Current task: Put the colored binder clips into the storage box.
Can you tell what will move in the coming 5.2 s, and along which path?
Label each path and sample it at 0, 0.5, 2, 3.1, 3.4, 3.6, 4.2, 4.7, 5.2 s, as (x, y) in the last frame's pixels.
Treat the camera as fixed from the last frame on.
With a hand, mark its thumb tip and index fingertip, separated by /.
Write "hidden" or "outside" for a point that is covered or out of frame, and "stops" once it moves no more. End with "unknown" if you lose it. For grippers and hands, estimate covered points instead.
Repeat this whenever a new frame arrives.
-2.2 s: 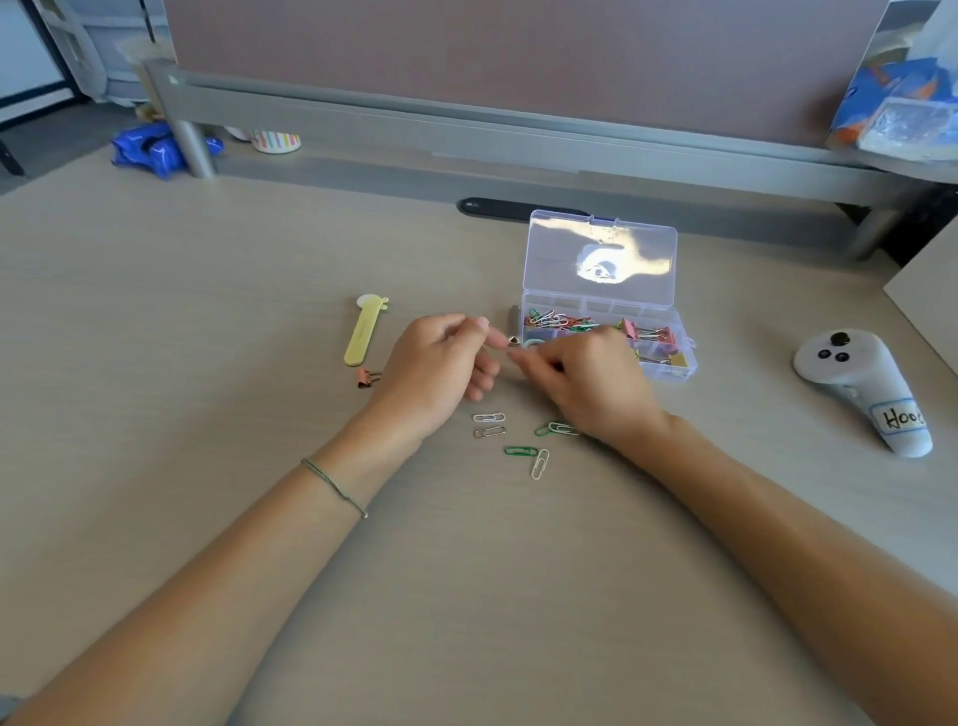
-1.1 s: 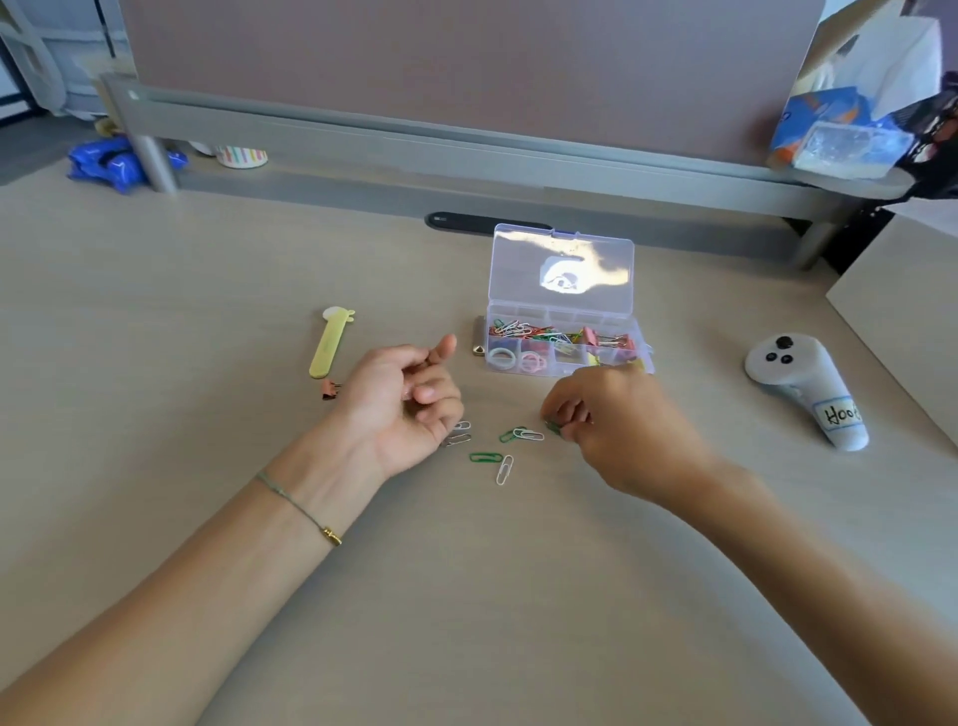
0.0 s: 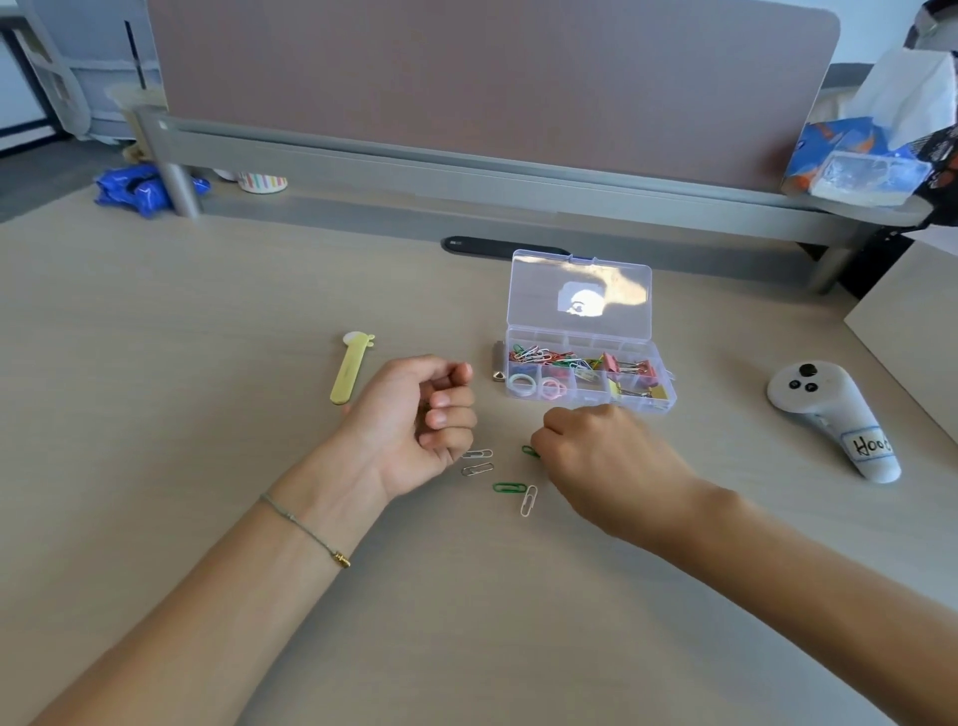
clear plastic storage box: (584, 355) (584, 355) (584, 355) (584, 355) (584, 355) (584, 355) (584, 355) (617, 277) (602, 310)
bunch of colored paper clips: hidden (492, 448) hidden hidden hidden hidden hidden hidden (557, 344)
green and white paper clips: (531, 451) (550, 381) hidden hidden hidden hidden hidden hidden hidden
pair of pale paper clips: (477, 461) hidden (486, 466) (561, 309) hidden hidden hidden hidden hidden
green and white paper clip pair: (519, 494) (519, 494) (535, 486) (603, 304) (587, 324) (583, 339) hidden hidden hidden
left hand: (457, 377)/(460, 378) (521, 404)/(565, 437) (475, 442)/(462, 447) (552, 304)/(551, 318) (561, 317)/(562, 329) (561, 330)/(562, 340) (538, 269)/(545, 286) (557, 268)/(570, 295) (558, 264)/(575, 300)
right hand: (615, 479)/(588, 477) (564, 382)/(550, 386) (581, 481)/(574, 486) (604, 303)/(601, 312) (595, 322)/(585, 332) (593, 333)/(581, 347) (578, 367)/(566, 314) (563, 398)/(542, 321) (565, 393)/(548, 327)

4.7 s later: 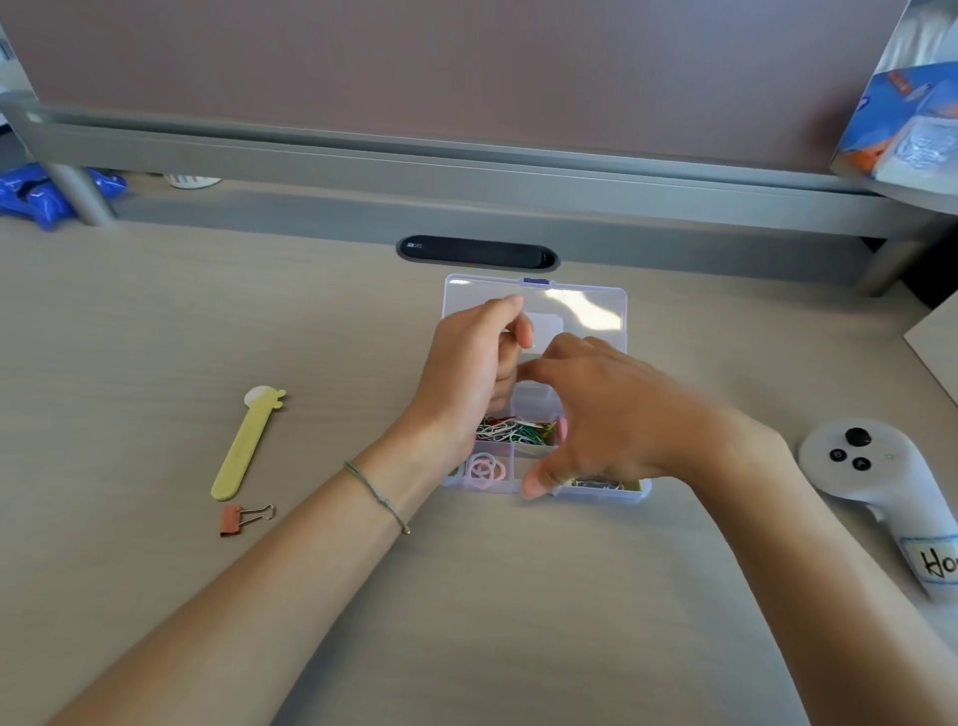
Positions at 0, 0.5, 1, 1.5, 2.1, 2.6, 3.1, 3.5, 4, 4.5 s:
bunch of colored paper clips: hidden (505, 420) (486, 427) (486, 427) (462, 425) (487, 426) (499, 428) (506, 429) (500, 430) (485, 429)
left hand: (512, 305)/(525, 348) (513, 300)/(533, 354) (485, 297)/(506, 352) (464, 290)/(483, 340) (462, 402)/(463, 407) (473, 418)/(472, 406) (482, 417)/(477, 408) (491, 424)/(482, 411) (475, 420)/(491, 417) (456, 416)/(465, 419)
right hand: (514, 490)/(499, 369) (517, 482)/(507, 376) (515, 466)/(509, 358) (518, 446)/(508, 359) (481, 418)/(483, 407) (514, 412)/(517, 413) (535, 407)/(532, 410) (529, 416)/(537, 419) (529, 399)/(517, 398) (526, 403)/(514, 409)

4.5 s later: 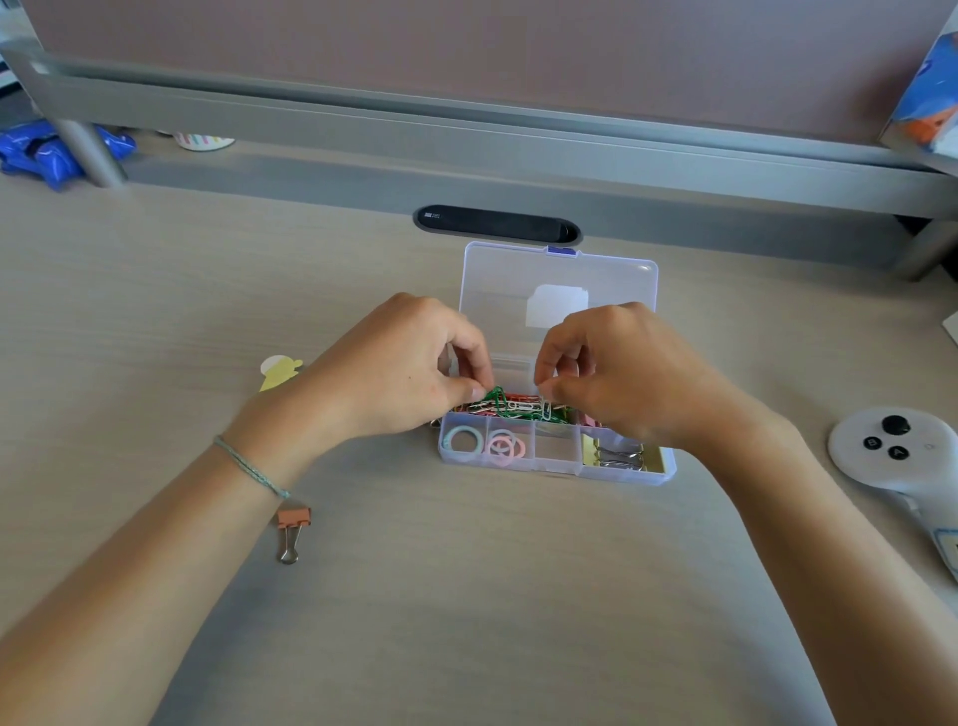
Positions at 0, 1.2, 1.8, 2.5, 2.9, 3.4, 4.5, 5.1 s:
orange binder clip: hidden hidden hidden hidden (264, 493) hidden (517, 417) (554, 427)
orange binder clip: (292, 525) (292, 525) (292, 525) (239, 502) hidden hidden (547, 444) (547, 445)
left hand: (478, 391)/(487, 395) (505, 403)/(486, 396) (477, 378)/(478, 379) (240, 493)/(250, 479) (258, 492)/(258, 486) (476, 405)/(473, 414) (504, 427)/(536, 401) (545, 423)/(581, 405)
right hand: (549, 380)/(537, 386) (516, 393)/(511, 393) (522, 383)/(515, 388) (237, 512)/(274, 491) (311, 492)/(317, 496) (551, 386)/(554, 408) (552, 434)/(544, 435) (587, 404)/(575, 414)

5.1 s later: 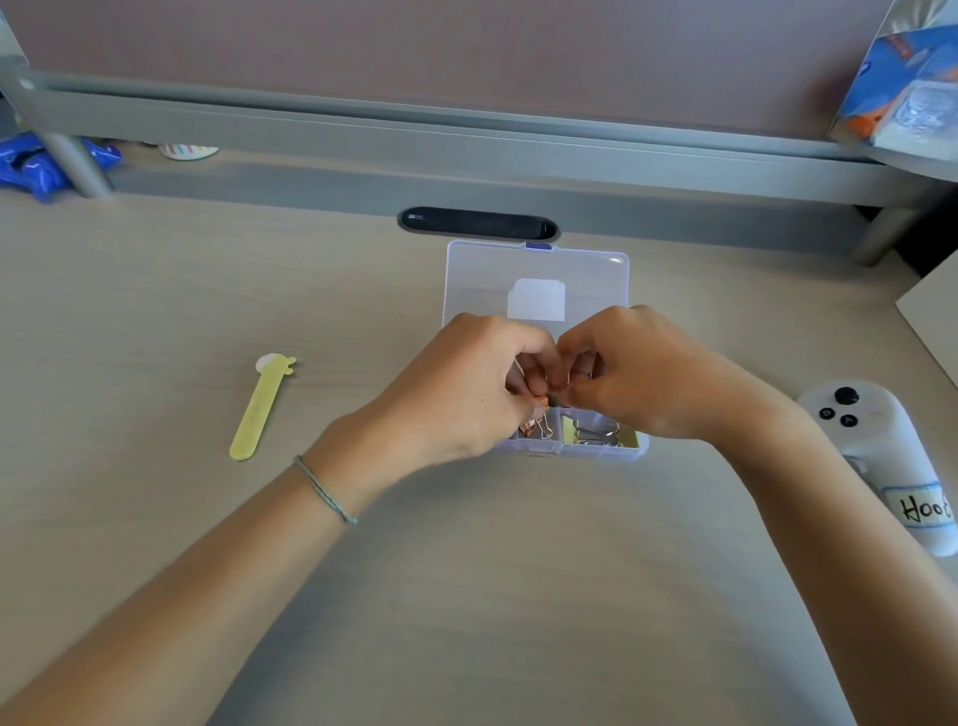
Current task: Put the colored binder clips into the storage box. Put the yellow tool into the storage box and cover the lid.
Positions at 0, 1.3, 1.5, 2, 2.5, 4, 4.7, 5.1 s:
yellow giraffe-shaped tool: (262, 407) (266, 377) (274, 382) (490, 319) (629, 329) (587, 316) stops
orange binder clip: (536, 410) hidden hidden (569, 382) stops
left hand: (527, 407)/(559, 388) (293, 381)/(270, 366) (285, 380)/(277, 363) (480, 335)/(480, 327) (603, 334)/(608, 336) (469, 252)/(455, 213) (493, 298)/(497, 292) (516, 360)/(525, 334)
right hand: (566, 388)/(555, 396) (382, 437)/(358, 448) (385, 433)/(361, 448) (561, 325)/(535, 301) (622, 329)/(622, 332) (646, 320)/(649, 319) (596, 286)/(583, 254) (585, 357)/(566, 345)

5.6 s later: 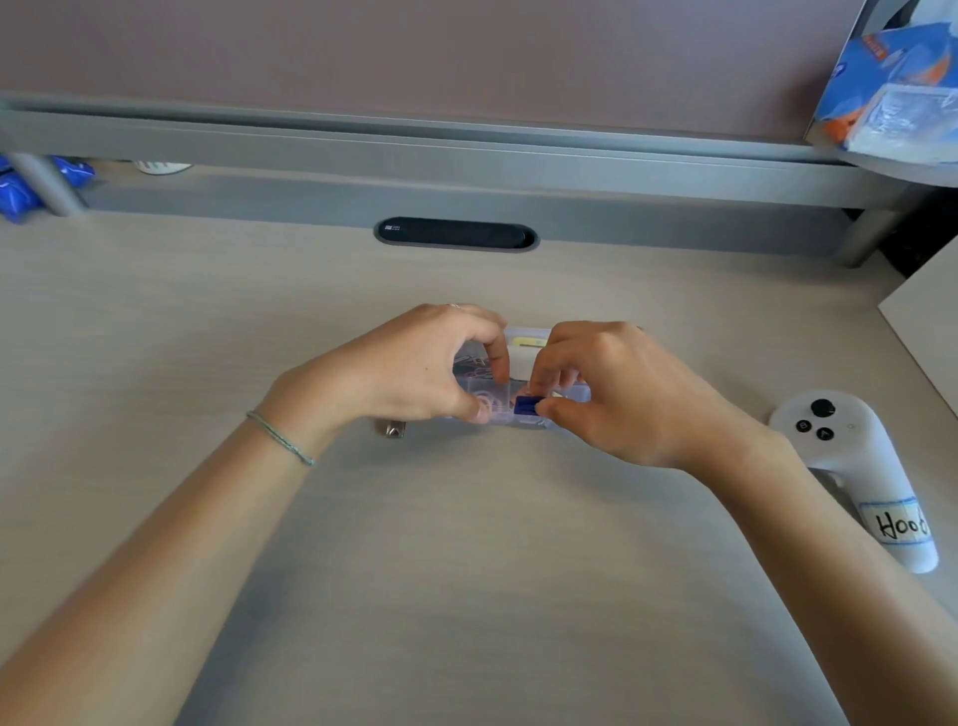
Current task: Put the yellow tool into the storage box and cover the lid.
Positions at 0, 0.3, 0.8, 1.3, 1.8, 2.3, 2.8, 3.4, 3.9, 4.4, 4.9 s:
clear plastic storage box: (512, 380) (511, 380) (511, 383) (515, 380) (525, 370) (527, 370) (527, 367) (527, 368) (524, 378) (530, 388) (531, 389)
small metal cylinder: (392, 427) (392, 427) (392, 427) (392, 427) (369, 414) (458, 325) (468, 335) (480, 345) hidden hidden hidden
left hand: (491, 410)/(501, 383) (492, 414)/(502, 379) (490, 421)/(506, 369) (409, 317)/(396, 323) (399, 391)/(377, 391) (461, 337)/(456, 332) (500, 334)/(497, 329) (461, 326)/(476, 330) (417, 315)/(415, 335) (532, 388)/(553, 368) (548, 401)/(555, 365)
right hand: (544, 402)/(530, 401) (543, 402)/(531, 400) (536, 404)/(530, 404) (550, 358)/(551, 362) (549, 263)/(549, 271) (547, 229)/(546, 234) (548, 233)/(547, 234) (547, 237)/(545, 236) (549, 331)/(549, 337) (545, 419)/(540, 415) (569, 434)/(557, 413)

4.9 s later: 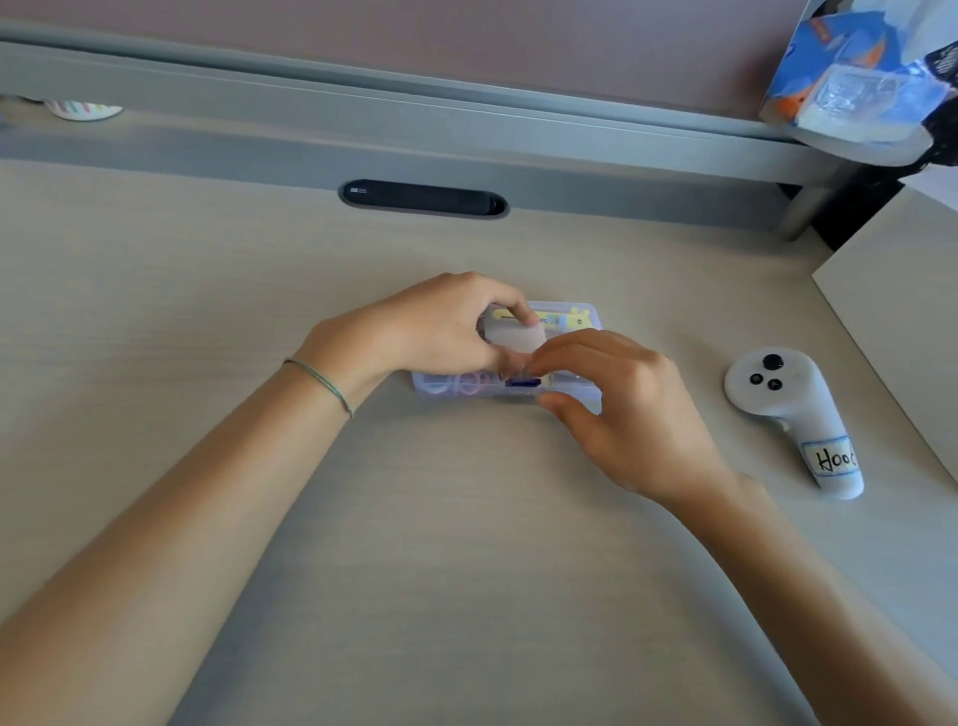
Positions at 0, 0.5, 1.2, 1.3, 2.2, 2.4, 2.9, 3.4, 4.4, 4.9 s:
orange binder clip: (518, 355) (518, 355) (512, 363) (508, 361) (520, 361) (520, 359) (537, 342) (524, 350) hidden hidden
left hand: (531, 361)/(535, 328) (479, 410)/(524, 301) (508, 329)/(508, 301) (506, 331)/(506, 301) (508, 322)/(507, 300) (508, 315)/(506, 298) (511, 312)/(507, 300) (512, 312)/(508, 300) (502, 389)/(503, 336) (495, 398)/(503, 364)
right hand: (553, 391)/(541, 372) (555, 409)/(567, 430) (525, 353)/(519, 357) (535, 356)/(518, 361) (530, 358)/(522, 357) (526, 360)/(519, 358) (541, 344)/(530, 325) (529, 356)/(522, 343) (534, 370)/(526, 370) (541, 391)/(534, 384)

